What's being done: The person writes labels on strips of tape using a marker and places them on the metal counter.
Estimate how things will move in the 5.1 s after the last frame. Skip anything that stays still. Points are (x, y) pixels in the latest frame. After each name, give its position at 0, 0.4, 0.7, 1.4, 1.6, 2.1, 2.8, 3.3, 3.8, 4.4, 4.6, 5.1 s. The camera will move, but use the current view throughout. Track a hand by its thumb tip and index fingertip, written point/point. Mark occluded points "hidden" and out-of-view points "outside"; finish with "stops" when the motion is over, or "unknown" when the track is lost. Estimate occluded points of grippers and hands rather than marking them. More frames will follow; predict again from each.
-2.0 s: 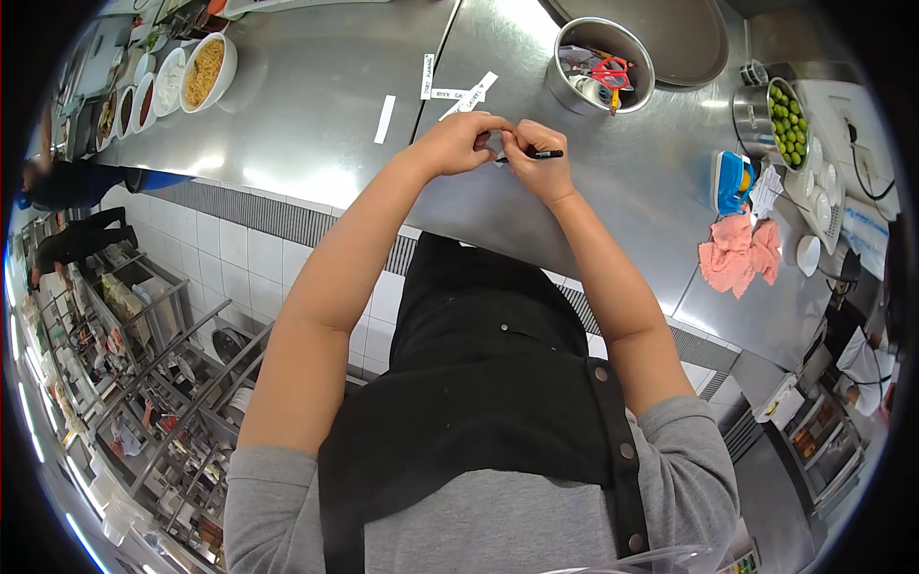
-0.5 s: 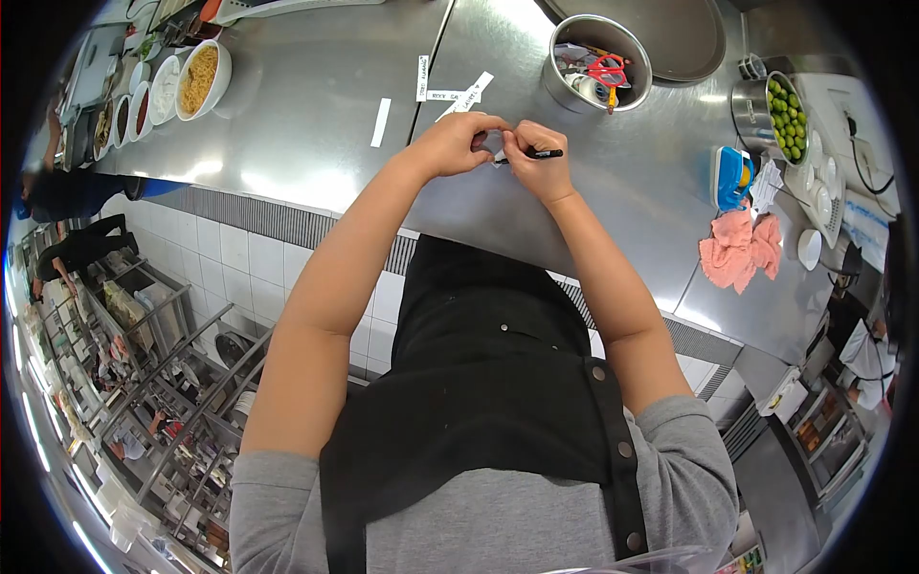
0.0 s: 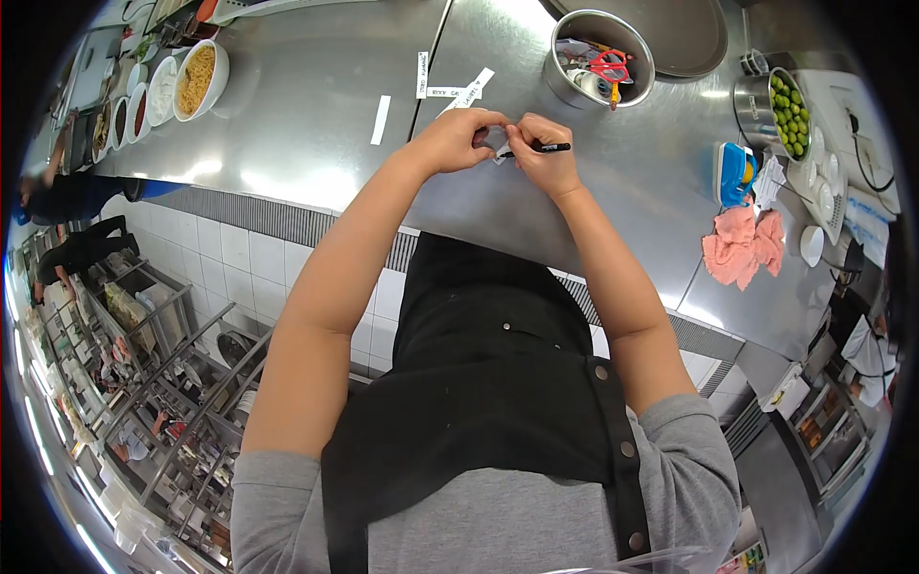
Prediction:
right hand: (507, 130)/(529, 144) (509, 130)/(528, 143) (509, 129)/(530, 144) (511, 127)/(533, 142) (512, 126)/(532, 142) (513, 125)/(533, 141) (515, 121)/(537, 136) (515, 123)/(535, 137) (517, 120)/(538, 135) stops

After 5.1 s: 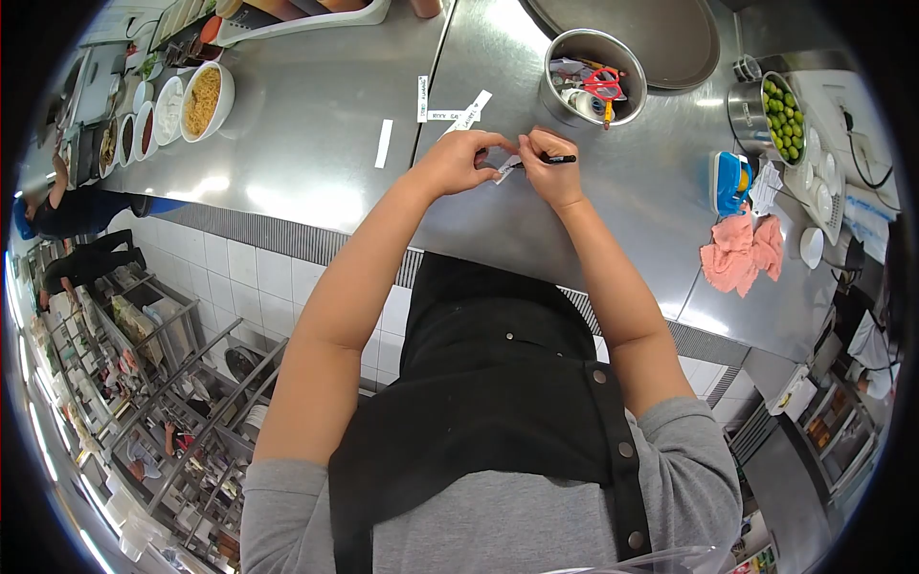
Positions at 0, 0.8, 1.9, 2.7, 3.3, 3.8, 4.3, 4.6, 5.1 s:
black marker: (547, 161) (556, 151) (559, 151) (559, 152) (561, 153) stops
right hand: (519, 140)/(539, 154) (526, 134)/(545, 152) (528, 135)/(548, 149) (530, 133)/(548, 147) (535, 129)/(551, 145) (538, 130)/(554, 148) (551, 128)/(564, 149) stops

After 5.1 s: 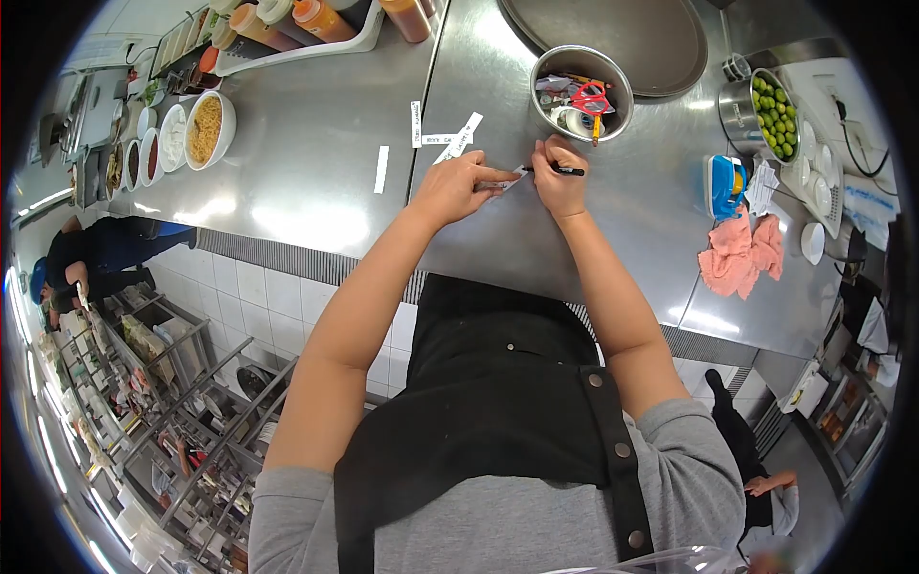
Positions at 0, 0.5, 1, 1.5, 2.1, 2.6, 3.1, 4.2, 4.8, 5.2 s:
black marker: (557, 169) (556, 169) (556, 169) (561, 174) (534, 224) (518, 200) (516, 193) (524, 220) (458, 189) (450, 166)
blank white tape strip: (382, 169) (382, 169) (382, 169) (382, 169) (382, 169) (382, 169) (382, 169) (381, 171) (388, 173) (388, 191)
handwritten white tape label: (510, 182) (510, 182) (510, 182) (510, 182) (510, 182) (510, 182) hidden (498, 182) (440, 158) (427, 170)
black marker cap: hidden hidden hidden hidden (455, 222) (461, 206) (479, 201) (492, 229) hidden hidden
left hand: (497, 193)/(517, 179) (498, 193)/(516, 178) (496, 195)/(517, 177) (497, 194)/(517, 178) (485, 223)/(463, 175) (479, 201)/(457, 164) (495, 200)/(481, 153) (376, 190)/(366, 193) (381, 192)/(369, 195) (383, 212)/(379, 216)
right hand: (536, 146)/(549, 164) (537, 146)/(550, 165) (533, 148)/(549, 165) (539, 147)/(554, 168) (518, 229)/(522, 218) (502, 203)/(507, 200) (500, 210)/(498, 196) (511, 235)/(495, 201) (462, 198)/(444, 179) (440, 189)/(428, 168)

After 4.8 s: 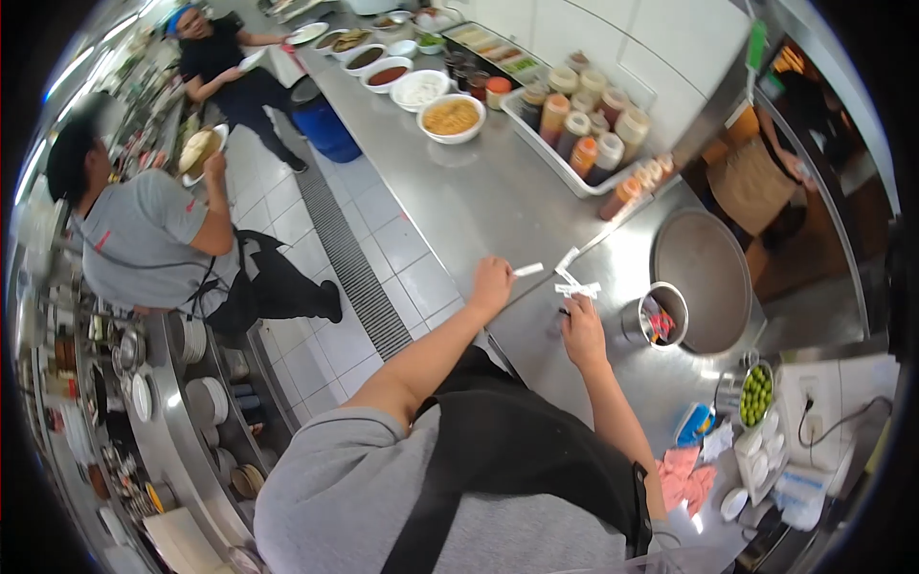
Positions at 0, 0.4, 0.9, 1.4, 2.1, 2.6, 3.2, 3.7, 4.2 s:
black marker: (569, 313) (577, 298) (550, 308) (556, 321) (542, 322) (452, 323) (476, 316) (475, 323) (456, 327)
blank white tape strip: (527, 270) (529, 279) (516, 296) (528, 310) (514, 314) (426, 341) (451, 328) (448, 335) (432, 338)
left hand: (515, 275)/(508, 270) (519, 286)/(512, 286) (509, 309)/(502, 301) (516, 319)/(516, 314) (502, 314)/(492, 307) (408, 350)/(404, 346) (439, 335)/(432, 332) (444, 336)/(437, 331) (431, 340)/(429, 342)
right hand: (566, 319)/(566, 302) (561, 304)/(563, 288) (527, 294)/(534, 293) (534, 305)/(540, 305) (518, 322)/(523, 318) (436, 338)/(438, 336) (461, 329)/(465, 330) (459, 333)/(460, 332) (440, 341)/(445, 339)

